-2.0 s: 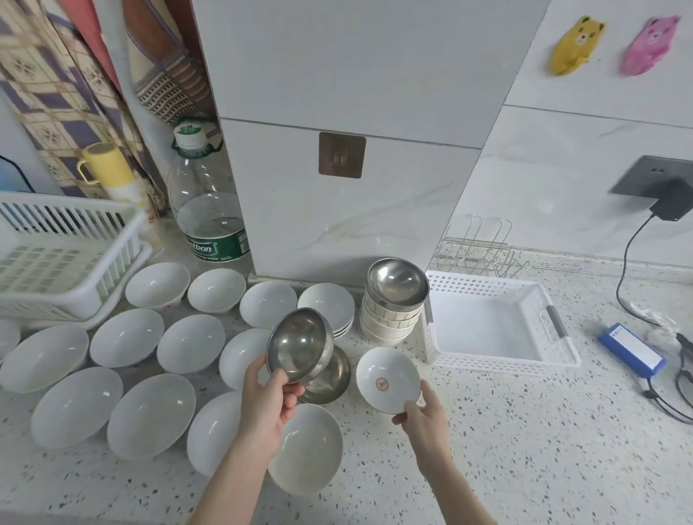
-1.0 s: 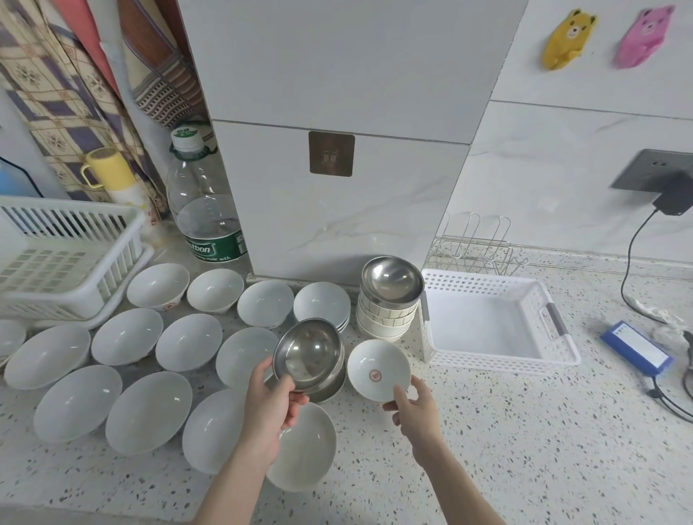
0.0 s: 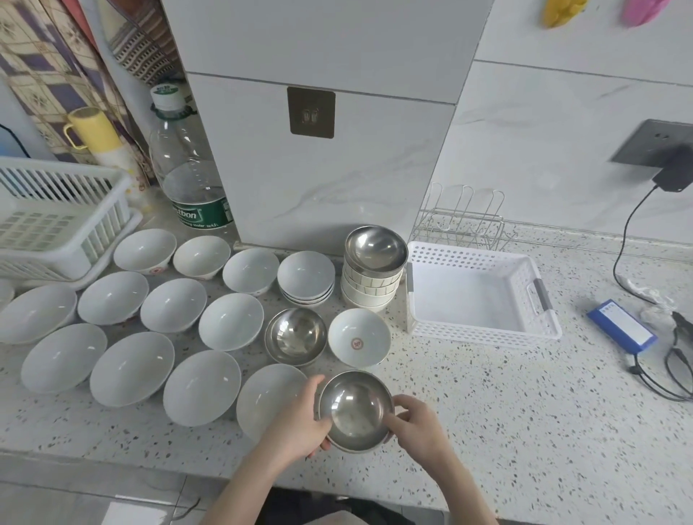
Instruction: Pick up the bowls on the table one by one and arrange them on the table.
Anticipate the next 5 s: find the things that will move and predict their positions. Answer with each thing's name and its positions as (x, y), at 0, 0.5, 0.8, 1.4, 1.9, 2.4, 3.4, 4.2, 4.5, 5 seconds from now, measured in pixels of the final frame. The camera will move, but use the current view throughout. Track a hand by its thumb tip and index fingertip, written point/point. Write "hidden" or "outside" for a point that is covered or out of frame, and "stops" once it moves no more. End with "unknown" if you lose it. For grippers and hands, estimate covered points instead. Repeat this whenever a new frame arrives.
white bowl with red pattern outside: (305, 274) (305, 274) (305, 274) (306, 273) (306, 274) (252, 260) (216, 275) (322, 325) (345, 341) (354, 360)
pale bluish-white bowl: hidden hidden hidden hidden hidden (307, 277) (301, 277) (446, 361) (435, 362) (422, 356)
left hand: (326, 418)/(328, 373) (333, 417)/(318, 361) (322, 378)/(318, 350) (288, 279)/(281, 262) (279, 279)/(291, 260) (239, 282)/(241, 261) (203, 302)/(207, 278) (307, 354)/(309, 316) (328, 367)/(327, 329) (336, 386)/(331, 345)
right hand: (384, 418)/(375, 410) (380, 416)/(372, 407) (390, 377)/(396, 385) (347, 310)/(340, 315) (336, 315)/(326, 321) (324, 294)/(323, 307) (317, 305)/(323, 280) (464, 396)/(467, 361) (457, 392)/(455, 358) (446, 381)/(445, 348)

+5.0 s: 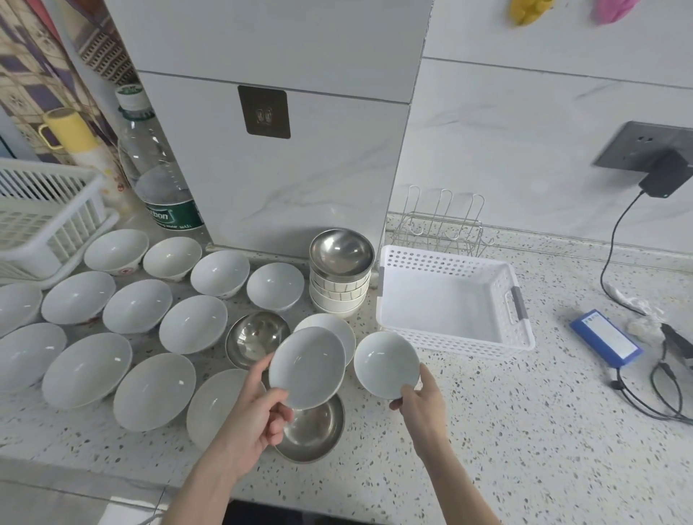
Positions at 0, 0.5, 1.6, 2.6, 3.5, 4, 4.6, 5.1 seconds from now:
white bowl with red pattern outside: (306, 367) (361, 408) (381, 444) stops
stainless steel bowl: (341, 253) (341, 253) (341, 253) (341, 253) (336, 245) (250, 251) (251, 271) (307, 305)
cream bowl with striped outside: (340, 283) (340, 283) (340, 283) (340, 283) (340, 283) (340, 263) (358, 250) (475, 338)
left hand: (287, 394)/(284, 351) (329, 423)/(338, 378) (377, 490)/(370, 399) (332, 369)/(321, 344) (315, 247)/(317, 231) (233, 272)/(241, 263) (228, 287)/(234, 276) (283, 319)/(289, 311)
right hand: (409, 391)/(412, 357) (426, 387)/(418, 389) (409, 460)/(399, 448) (424, 376)/(423, 373) (385, 318)/(381, 313) (353, 271)/(364, 270) (378, 279)/(377, 260) (489, 380)/(496, 353)

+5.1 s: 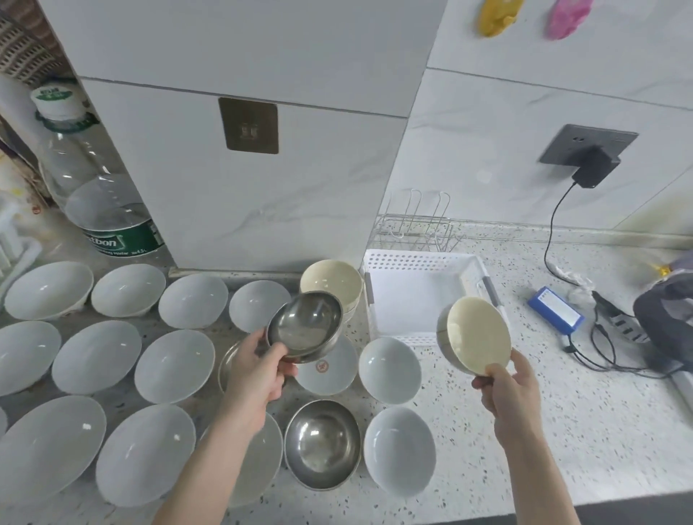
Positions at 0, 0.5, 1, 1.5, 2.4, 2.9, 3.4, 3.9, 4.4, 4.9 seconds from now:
stainless steel bowl: (304, 326) (365, 363) (402, 394) (475, 436) (473, 447) stops
cream bowl with striped outside: (474, 337) (458, 371) stops
cream bowl with striped outside: (331, 281) (331, 281) (331, 281) (331, 281) (331, 281) (331, 281) (331, 281) (329, 285) (316, 279) (241, 292)
small off-white bowl: hidden hidden hidden hidden hidden hidden hidden hidden (339, 306) (326, 293)
left hand: (286, 346)/(290, 337) (351, 387)/(345, 373) (381, 418)/(370, 390) (444, 445)/(436, 407) (473, 486)/(429, 408) (463, 473)/(424, 404) (337, 316)/(301, 304) (314, 298)/(310, 292) (292, 297)/(296, 278) (229, 319)/(231, 301)
right hand: (491, 373)/(492, 346) (482, 392)/(475, 361) (475, 391)/(467, 358) (502, 412)/(487, 423) (496, 443)/(484, 432) (493, 430)/(484, 420) (462, 355)/(457, 343) (408, 354)/(405, 341) (381, 335)/(378, 327) (345, 312)/(350, 303)

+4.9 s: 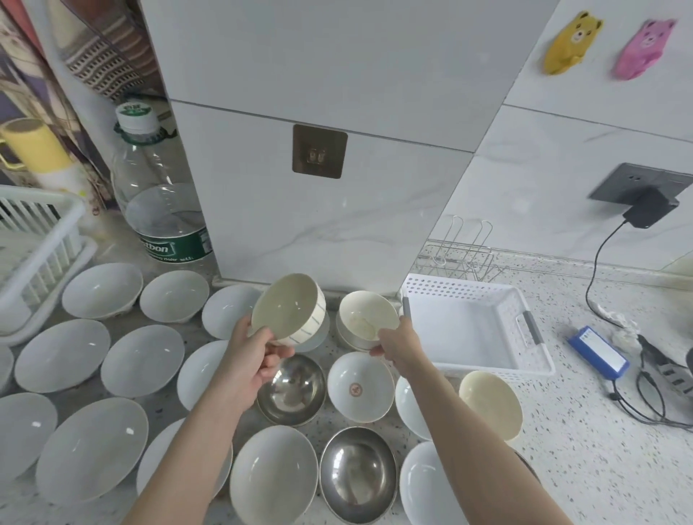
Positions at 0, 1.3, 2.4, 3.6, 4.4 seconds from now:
cream bowl with striped outside: (288, 310) (493, 392) (567, 448) (597, 498) (594, 499)
small off-white bowl: (368, 316) (582, 416) (544, 405) stops
left hand: (275, 336)/(277, 317) (469, 416)/(469, 386) (534, 462)/(520, 417) outside/(555, 449) (494, 448)/(491, 450)
right hand: (385, 337)/(389, 327) (601, 448)/(608, 422) (611, 433)/(587, 432) (605, 508)/(592, 485) (585, 429)/(570, 419)

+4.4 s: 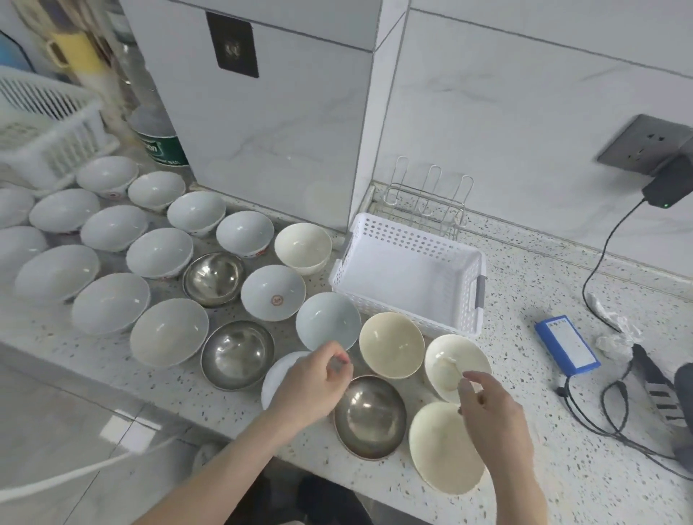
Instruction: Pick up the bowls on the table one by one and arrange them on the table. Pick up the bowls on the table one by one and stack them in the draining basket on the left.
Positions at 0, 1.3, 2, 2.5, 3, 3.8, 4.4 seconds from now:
white ceramic bowl: (11, 206) (11, 206) (11, 206) (11, 206) (4, 215) outside outside
left hand: (351, 364)/(349, 366) outside outside outside outside outside outside
right hand: (463, 382)/(458, 373) outside outside outside outside outside outside

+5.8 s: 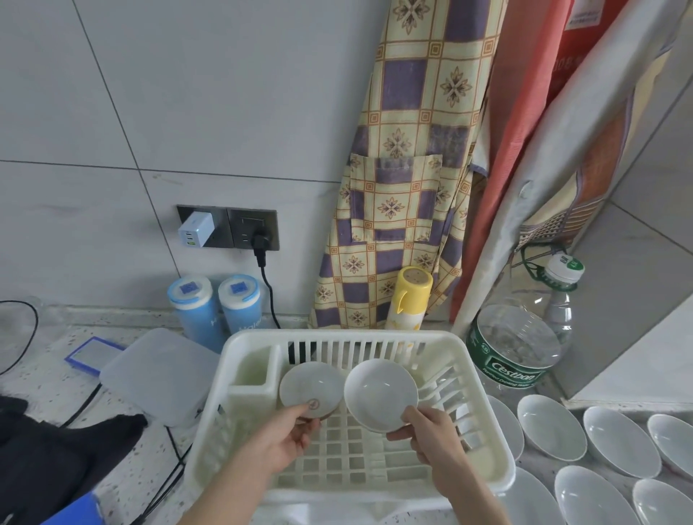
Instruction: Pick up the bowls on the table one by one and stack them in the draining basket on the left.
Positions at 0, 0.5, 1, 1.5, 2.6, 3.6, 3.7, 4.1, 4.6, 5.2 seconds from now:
white bowl with red emblem: (311, 390) (309, 393) (311, 416) stops
white ceramic bowl: (381, 395) (373, 392) (318, 386) (314, 391) (310, 386) stops
left hand: (315, 414)/(314, 413) (306, 415)/(307, 414) (286, 404)/(298, 406) (286, 400)/(300, 405) (273, 407)/(280, 402) outside outside outside outside outside
right hand: (406, 420)/(394, 418) (400, 412)/(386, 413) (345, 398)/(338, 384) (338, 398)/(335, 384) (336, 403)/(335, 407) outside outside outside outside outside

